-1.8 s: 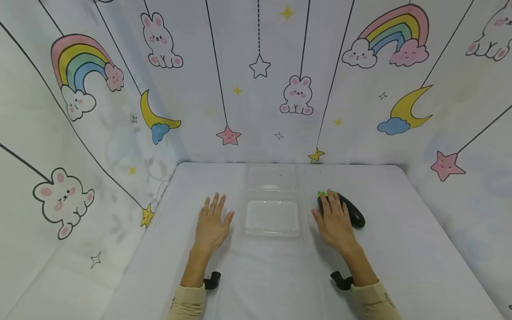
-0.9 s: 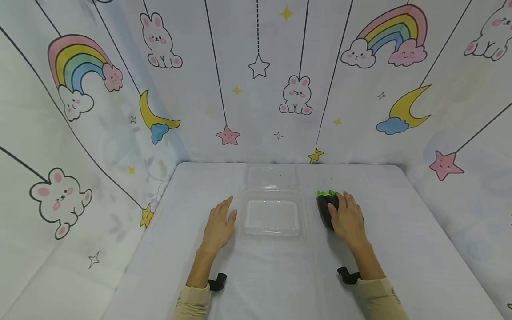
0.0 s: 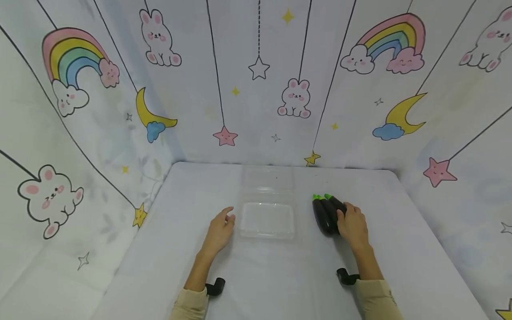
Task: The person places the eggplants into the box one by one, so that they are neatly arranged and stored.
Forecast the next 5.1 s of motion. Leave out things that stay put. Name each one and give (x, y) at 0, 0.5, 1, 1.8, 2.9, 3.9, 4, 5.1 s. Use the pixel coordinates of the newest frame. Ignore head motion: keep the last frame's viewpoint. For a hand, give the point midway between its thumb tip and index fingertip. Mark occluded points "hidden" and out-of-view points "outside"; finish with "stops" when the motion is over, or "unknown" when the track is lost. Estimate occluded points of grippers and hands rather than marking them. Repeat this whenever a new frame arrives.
dark eggplant with green stem: (340, 208) (342, 209) (340, 208) (340, 203) (327, 191) (309, 188) (307, 188) (291, 191)
right hand: (346, 208) (349, 210) (349, 211) (351, 206) (338, 195) (321, 193) (320, 193) (303, 194)

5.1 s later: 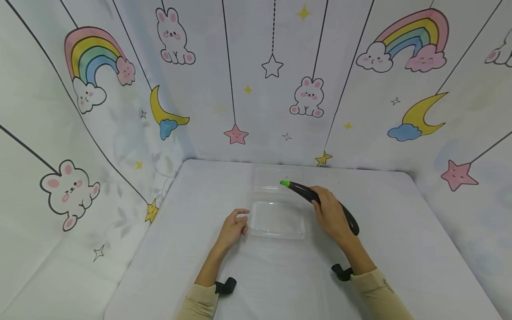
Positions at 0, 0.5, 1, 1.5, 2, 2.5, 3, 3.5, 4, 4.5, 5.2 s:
dark eggplant with green stem: (303, 191) (293, 194) (287, 196) (282, 199) (279, 202) stops
right hand: (314, 195) (305, 197) (297, 198) (292, 200) (289, 203) (287, 204) (287, 204) (286, 202) (295, 196) (307, 198) (324, 200)

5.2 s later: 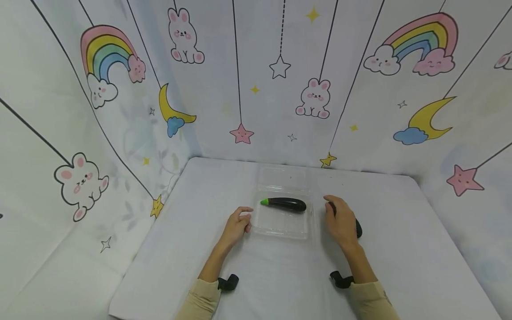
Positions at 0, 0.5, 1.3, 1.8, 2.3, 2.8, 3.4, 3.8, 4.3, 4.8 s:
dark eggplant with green stem: (356, 224) (356, 224) (356, 224) (349, 214) (349, 214) (351, 211) (347, 205) (345, 200) (339, 196) (328, 194)
right hand: (328, 201) (339, 203) (351, 210) (352, 213) (352, 213) (355, 210) (354, 204) (352, 200) (345, 196) (334, 195)

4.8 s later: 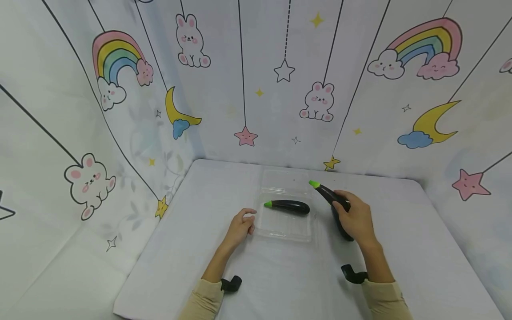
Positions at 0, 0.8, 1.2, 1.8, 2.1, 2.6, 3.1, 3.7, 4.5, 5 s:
dark eggplant with green stem: (331, 196) (308, 200) (299, 204) (291, 205) (289, 208) (287, 212) (287, 214) stops
right hand: (337, 198) (315, 203) (305, 206) (297, 207) (295, 209) (292, 212) (291, 216) (293, 213) (316, 204) (334, 209)

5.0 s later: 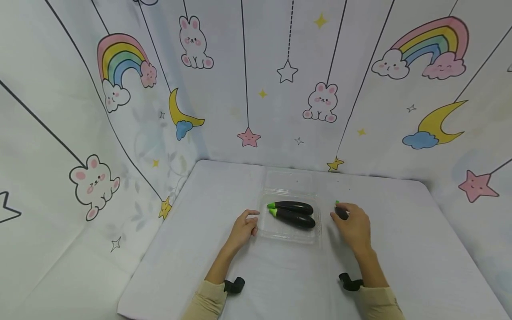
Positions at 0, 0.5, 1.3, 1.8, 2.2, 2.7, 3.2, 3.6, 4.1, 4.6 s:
dark eggplant with green stem: (343, 215) (346, 221) (345, 220) (343, 210) (341, 205) (334, 203) (322, 203) (311, 205) (300, 209) (293, 218)
right hand: (338, 210) (347, 216) (348, 219) (349, 213) (347, 210) (340, 208) (328, 207) (317, 209) (305, 214) (298, 221)

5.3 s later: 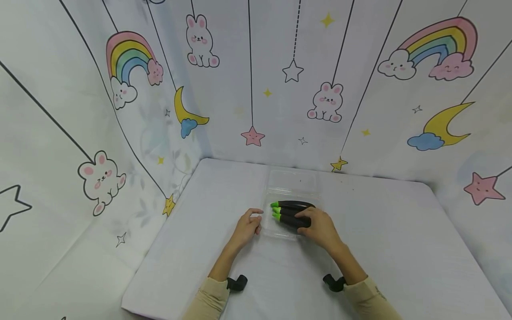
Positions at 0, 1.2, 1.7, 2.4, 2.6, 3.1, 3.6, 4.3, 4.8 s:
left hand: (263, 215) (262, 215) (258, 203) (265, 190) stops
right hand: (299, 225) (311, 209) (327, 197) (325, 196) (324, 197) (323, 196) (324, 196) (325, 198) (332, 197)

